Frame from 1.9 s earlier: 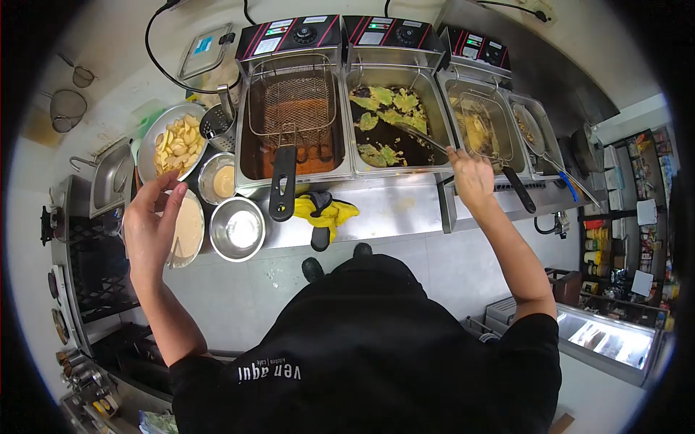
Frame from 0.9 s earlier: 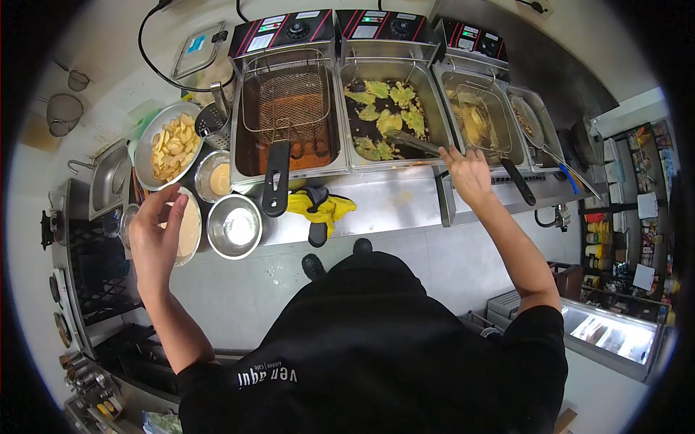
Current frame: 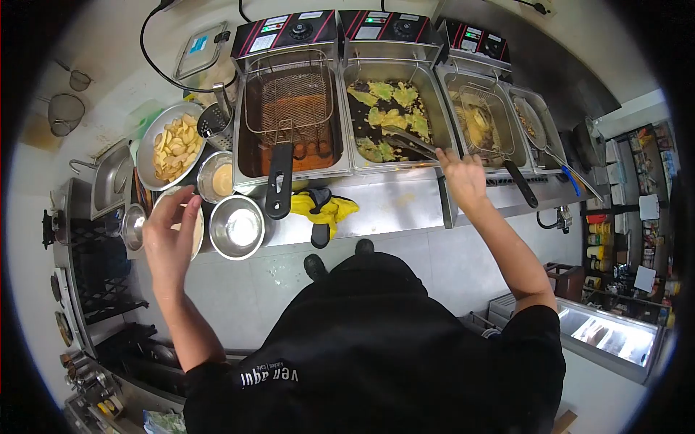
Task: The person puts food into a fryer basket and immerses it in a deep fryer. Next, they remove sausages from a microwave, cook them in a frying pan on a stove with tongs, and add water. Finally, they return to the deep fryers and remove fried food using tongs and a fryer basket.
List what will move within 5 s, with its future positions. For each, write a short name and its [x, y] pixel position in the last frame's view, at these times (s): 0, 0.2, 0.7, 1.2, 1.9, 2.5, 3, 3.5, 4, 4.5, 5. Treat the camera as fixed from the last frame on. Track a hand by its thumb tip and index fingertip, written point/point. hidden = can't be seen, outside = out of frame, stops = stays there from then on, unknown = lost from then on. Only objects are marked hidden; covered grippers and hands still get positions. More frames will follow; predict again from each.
metal tongs: [417, 143] [415, 140] [438, 139] [438, 134] [442, 139] [447, 144] [429, 145] [419, 147] [400, 137] [420, 139] [428, 136]
battered green leaves: [388, 117] [387, 116] [382, 118] [382, 117] [382, 117] [381, 122] [380, 124] [378, 123] stops
left hand: [196, 202]/[190, 190] [236, 195]/[225, 179] [285, 189]/[271, 173] [286, 190]/[270, 171] [285, 193]/[269, 172] [289, 194]/[272, 171] [288, 196]/[271, 172] [283, 195]/[271, 173] [255, 233]/[265, 230] [241, 237]/[246, 231] [241, 232]/[240, 223]
right hand: [452, 166]/[442, 150] [450, 165]/[441, 148] [459, 162]/[462, 153] [458, 154]/[458, 146] [466, 163]/[464, 159] [473, 170]/[470, 158] [456, 163]/[452, 151] [440, 170]/[440, 165] [416, 154]/[418, 151] [435, 159]/[440, 160] [446, 157]/[447, 160]

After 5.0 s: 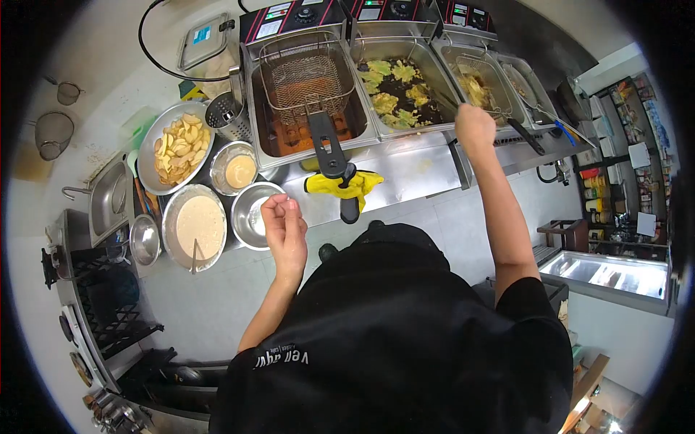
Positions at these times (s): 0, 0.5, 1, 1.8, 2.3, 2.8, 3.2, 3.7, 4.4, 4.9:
metal tongs: [446, 99] [417, 117] [438, 88] [438, 81] [442, 91] [413, 83] [409, 78] [441, 87] [412, 86] [433, 87]
left hand: [289, 203]/[285, 195] [279, 205]/[261, 193] [267, 196]/[246, 181] [278, 202]/[254, 187] [287, 203]/[264, 189] [288, 206]/[265, 191] [303, 197]/[278, 180] [297, 196]/[273, 179] unknown
right hand: [466, 115]/[466, 118] [438, 144]/[443, 128] [452, 103]/[452, 103] [456, 95]/[457, 95] [464, 101]/[467, 101] [436, 95]/[436, 92] [432, 86]/[432, 85] [455, 94]/[463, 98] [433, 96]/[432, 95] [448, 95]/[450, 95]

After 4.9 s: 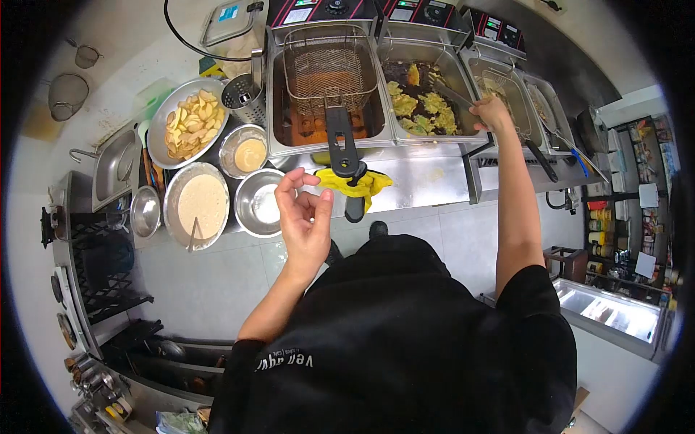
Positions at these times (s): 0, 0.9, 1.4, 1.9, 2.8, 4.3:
metal tongs: [456, 98] [439, 101] [438, 96] [430, 97] [477, 115] [477, 103]
right hand: [470, 108]/[472, 107] [458, 108]/[456, 110] [454, 104]/[452, 101] [457, 116]/[456, 105] [494, 128]/[492, 128] [507, 118]/[503, 109]

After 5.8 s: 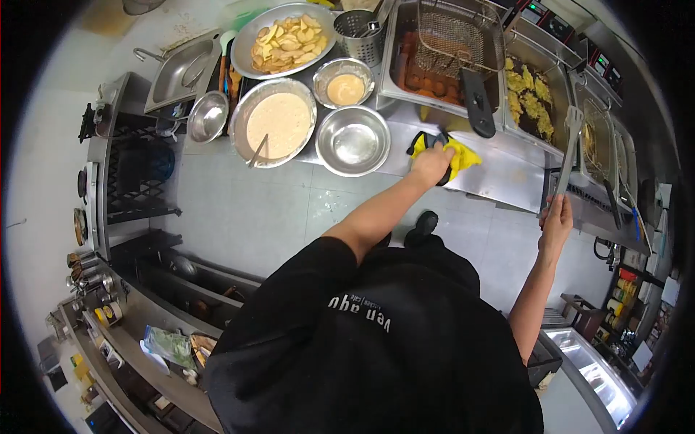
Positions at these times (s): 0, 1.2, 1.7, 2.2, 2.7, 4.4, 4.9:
metal tongs: [567, 166] [591, 206] [583, 184] [577, 171] [578, 164] [89, 162] [85, 271]
left hand: [444, 161]/[447, 155] [421, 224]/[400, 190] [389, 164]/[368, 119] [388, 139]/[368, 93] [440, 141]/[418, 78] [120, 314]/[109, 327] unknown
right hand: [558, 194]/[553, 192] [579, 231]/[579, 225] [572, 217]/[579, 214] [570, 206]/[578, 202] [572, 205]/[577, 207] [110, 179]/[120, 173] unknown

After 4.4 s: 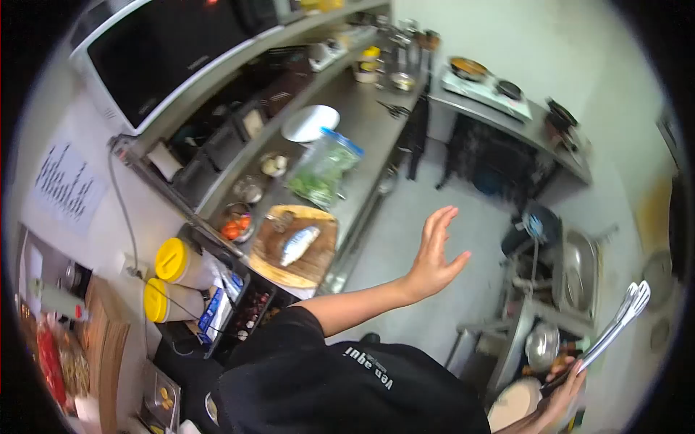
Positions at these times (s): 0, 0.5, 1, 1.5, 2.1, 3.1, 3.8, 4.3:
metal tongs: [606, 335] [513, 164] [409, 77] [326, 3] [192, 28] [207, 16] [471, 25] [521, 75]
microwave door: [163, 49] [163, 49] [199, 46] [71, 179] [56, 219] [68, 170] [168, 59] hidden
sausages: hidden hidden hidden [168, 65] [168, 65] [164, 46] [446, 16] [514, 78]

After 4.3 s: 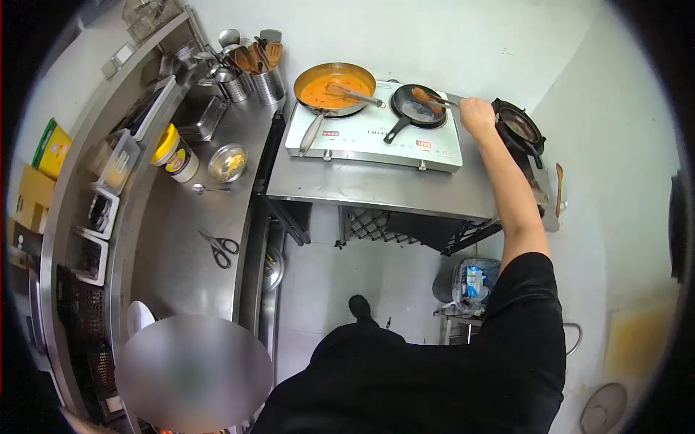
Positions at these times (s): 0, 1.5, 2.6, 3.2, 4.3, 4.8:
metal tongs: [445, 103] [575, 185] [548, 96] [449, 59] [452, 62] [576, 106]
sausages: [427, 100] [409, 113] stops
wooden fork: [559, 189] [559, 189] [509, 112] [426, 92] [411, 97] [536, 129]
clear plastic measuring jug: [546, 197] [553, 188] [522, 118] [461, 104] [477, 106] [545, 117]
right hand: [467, 108]/[467, 109] [563, 196]/[565, 201] [544, 123]/[546, 124] [464, 84]/[468, 83] [473, 84]/[474, 80] [563, 125]/[565, 130]

